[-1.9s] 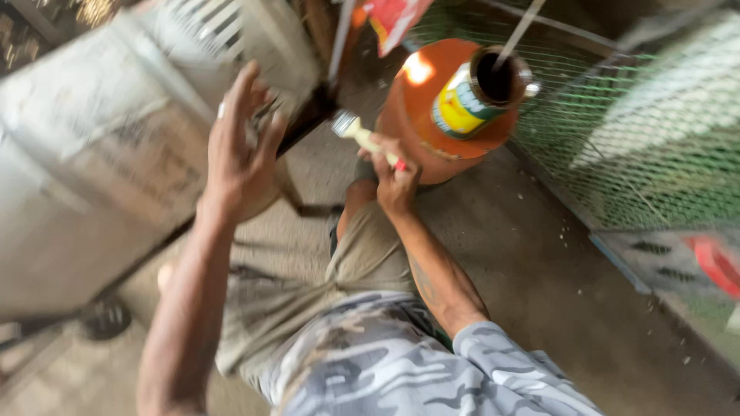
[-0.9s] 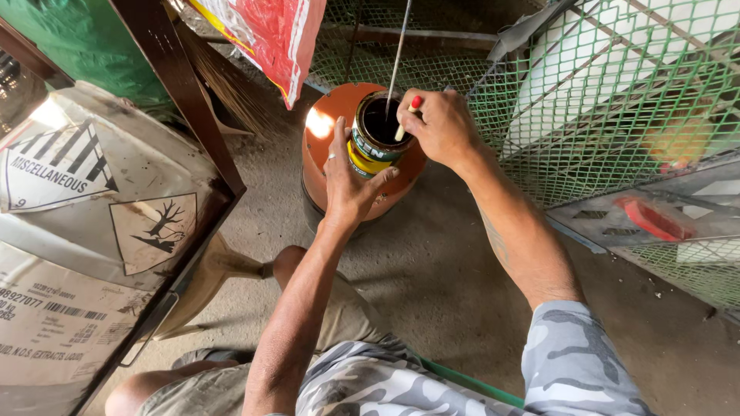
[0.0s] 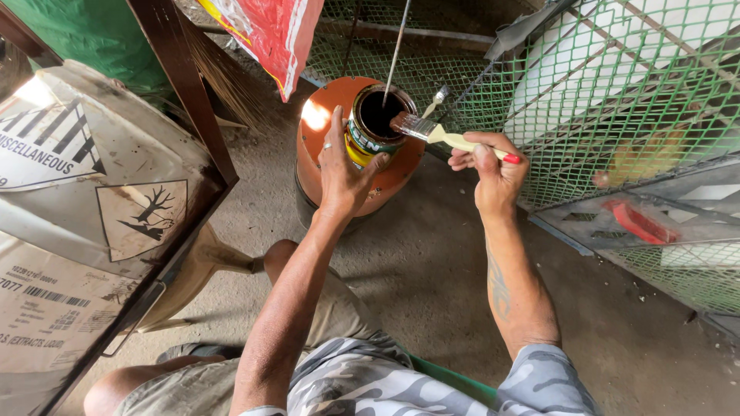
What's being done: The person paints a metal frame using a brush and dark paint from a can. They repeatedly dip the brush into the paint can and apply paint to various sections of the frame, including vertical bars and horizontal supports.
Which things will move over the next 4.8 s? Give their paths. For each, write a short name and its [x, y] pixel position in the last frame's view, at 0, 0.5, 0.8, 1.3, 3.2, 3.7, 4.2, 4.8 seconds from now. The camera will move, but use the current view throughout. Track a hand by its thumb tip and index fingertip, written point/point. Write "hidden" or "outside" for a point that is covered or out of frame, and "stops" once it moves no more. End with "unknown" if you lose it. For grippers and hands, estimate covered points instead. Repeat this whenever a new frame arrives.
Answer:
paintbrush with cream handle and red tip: [451, 139] [465, 144] [458, 124] [426, 160] [204, 296] [215, 252] [224, 243] [207, 270]
left hand: [385, 159]/[335, 109] [382, 157]/[335, 110] [383, 157]/[336, 112] [384, 155]/[338, 110] [84, 287]/[31, 274] [86, 288]/[17, 259] [90, 292]/[16, 274] [72, 293]/[37, 297]
right hand: [481, 145]/[467, 135] [498, 148]/[485, 141] [484, 138]/[474, 124] [446, 191]/[427, 177] [240, 299]/[227, 282] [238, 276]/[226, 254] [235, 270]/[224, 252] [229, 290]/[213, 276]

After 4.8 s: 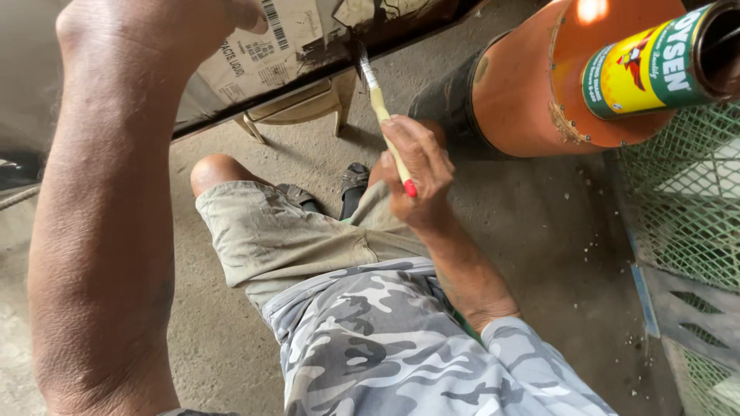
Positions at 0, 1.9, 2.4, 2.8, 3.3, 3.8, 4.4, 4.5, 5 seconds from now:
paintbrush with cream handle and red tip: [380, 112] [289, 148] [301, 146] [357, 123] [400, 99] [362, 115] [395, 113] [428, 92] [445, 89]
right hand: [382, 149]/[381, 124] [312, 178]/[293, 171] [327, 181]/[311, 171] [362, 160]/[354, 140] [414, 141]/[404, 110] [384, 146]/[378, 122] [417, 139]/[409, 115] [435, 133]/[430, 110] [450, 118]/[455, 92]

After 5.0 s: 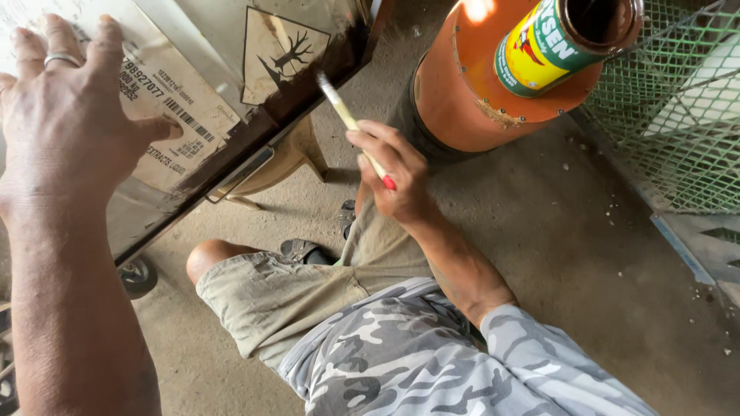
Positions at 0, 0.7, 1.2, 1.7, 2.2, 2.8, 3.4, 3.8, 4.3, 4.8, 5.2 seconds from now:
paintbrush with cream handle and red tip: [349, 122] [362, 117] [315, 143] [331, 134] [350, 120] [350, 122] [352, 128] [314, 167] [320, 140] [383, 107] [333, 137]
left hand: [177, 136]/[94, 12] [176, 133]/[100, 11] [186, 138]/[103, 7] [188, 138]/[111, 16] [184, 138]/[107, 13] [184, 141]/[110, 20] [187, 142]/[114, 19] [184, 139]/[117, 18] [183, 131]/[118, 18] [181, 132]/[113, 42] [242, 88]/outside
right hand: [366, 144]/[358, 123] [373, 144]/[363, 125] [344, 165]/[328, 146] [355, 151]/[346, 131] [362, 152]/[353, 135] [368, 147]/[354, 130] [363, 148]/[353, 127] [343, 176]/[329, 162] [348, 162]/[336, 144] [392, 133]/[387, 112] [351, 156]/[340, 139]

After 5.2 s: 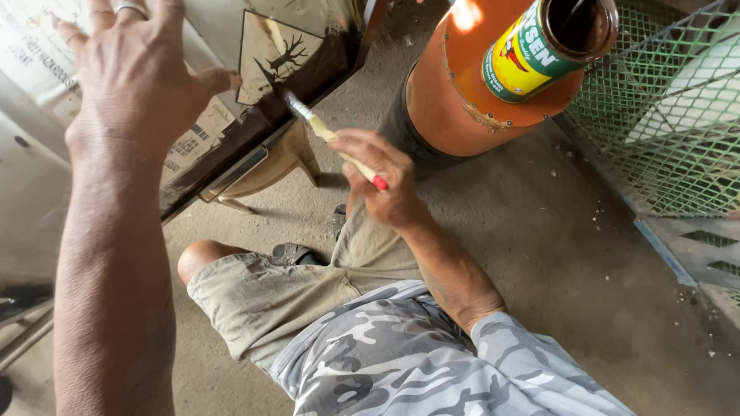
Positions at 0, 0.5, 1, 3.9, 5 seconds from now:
paintbrush with cream handle and red tip: [326, 135] [377, 67] [359, 45] hidden hidden
left hand: [237, 85]/outside [249, 80]/outside [249, 79]/outside [204, 51]/outside [215, 63]/[206, 34]
right hand: [343, 154]/[333, 137] [384, 104]/[381, 78] [369, 57]/[359, 36] unknown

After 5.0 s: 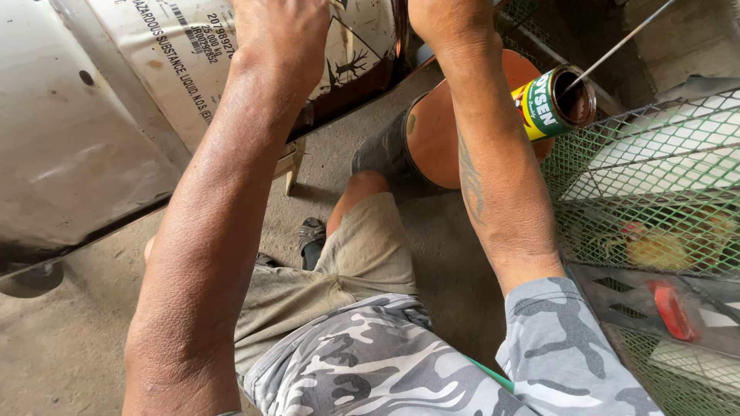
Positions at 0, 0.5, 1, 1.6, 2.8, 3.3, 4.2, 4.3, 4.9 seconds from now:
paintbrush with cream handle and red tip: hidden hidden outside [403, 88] [448, 32] [439, 76] [423, 94] [372, 128] [357, 140]
left hand: [288, 45]/[290, 18] [293, 39]/[295, 14] [291, 44]/[293, 16] [292, 34]/[295, 8] [323, 69]/outside [320, 66]/outside [312, 66]/outside [305, 57]/outside [290, 50]/outside

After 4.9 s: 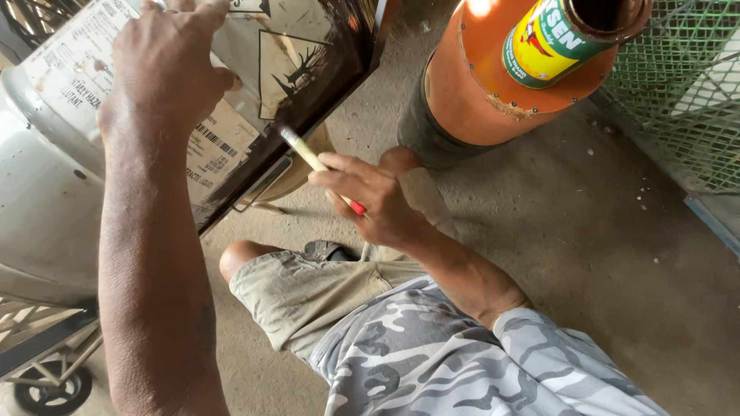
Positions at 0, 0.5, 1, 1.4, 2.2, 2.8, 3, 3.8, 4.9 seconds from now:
paintbrush with cream handle and red tip: [314, 162] [352, 109] [375, 92] [369, 104] [374, 115] [339, 155] [379, 105] [313, 143] [375, 70]
left hand: [228, 92]/[217, 23] [233, 87]/[209, 22] [230, 86]/[197, 44] [236, 76]/[206, 59] [222, 61]/[198, 59] [227, 76]/[192, 62] [218, 63]/[189, 57] [226, 71]/[199, 59] [210, 69]/[193, 52]
right hand: [332, 180]/[321, 166] [354, 148]/[346, 131] [383, 126]/[372, 112] [371, 130]/[366, 111] [376, 146]/[369, 133] [363, 165]/[353, 155] [377, 143]/[370, 128] [335, 169]/[326, 157] [374, 95]/[365, 79]

